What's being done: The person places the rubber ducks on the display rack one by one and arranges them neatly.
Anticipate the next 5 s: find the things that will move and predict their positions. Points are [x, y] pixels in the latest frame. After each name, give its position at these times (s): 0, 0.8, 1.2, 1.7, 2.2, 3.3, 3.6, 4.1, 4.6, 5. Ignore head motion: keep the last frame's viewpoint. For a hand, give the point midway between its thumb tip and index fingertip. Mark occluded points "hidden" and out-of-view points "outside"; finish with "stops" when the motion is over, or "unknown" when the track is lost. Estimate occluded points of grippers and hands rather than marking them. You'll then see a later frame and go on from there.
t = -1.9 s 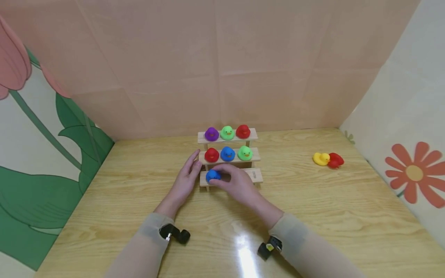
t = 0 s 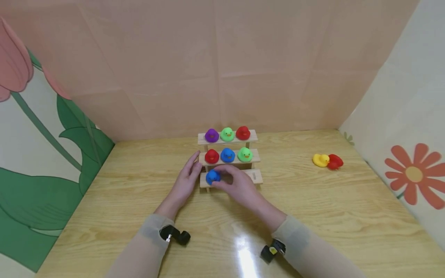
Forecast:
right hand: [221, 176] [243, 175] [268, 164] [294, 147] [319, 141] [344, 146] [340, 152] [339, 155] [347, 157] [349, 158]

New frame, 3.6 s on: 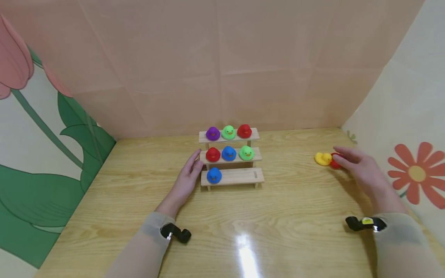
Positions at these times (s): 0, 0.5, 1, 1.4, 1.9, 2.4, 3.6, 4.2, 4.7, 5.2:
red rubber duck: [335, 161] [337, 161] [342, 159] [343, 160] [345, 159] [354, 153] [337, 138] [315, 137] [293, 140] [270, 151]
right hand: [343, 151] [342, 154] [350, 156] [352, 157] [355, 155] [364, 149] [345, 134] [323, 136] [300, 139] [275, 149]

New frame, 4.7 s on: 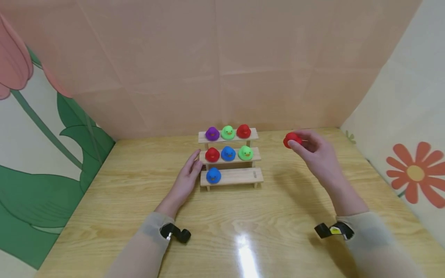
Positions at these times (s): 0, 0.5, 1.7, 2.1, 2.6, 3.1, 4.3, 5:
red rubber duck: [292, 140] [269, 150] [235, 171] [231, 173] stops
right hand: [299, 139] [274, 149] [243, 171] [238, 173] [238, 174] [238, 175] [238, 174] [248, 172]

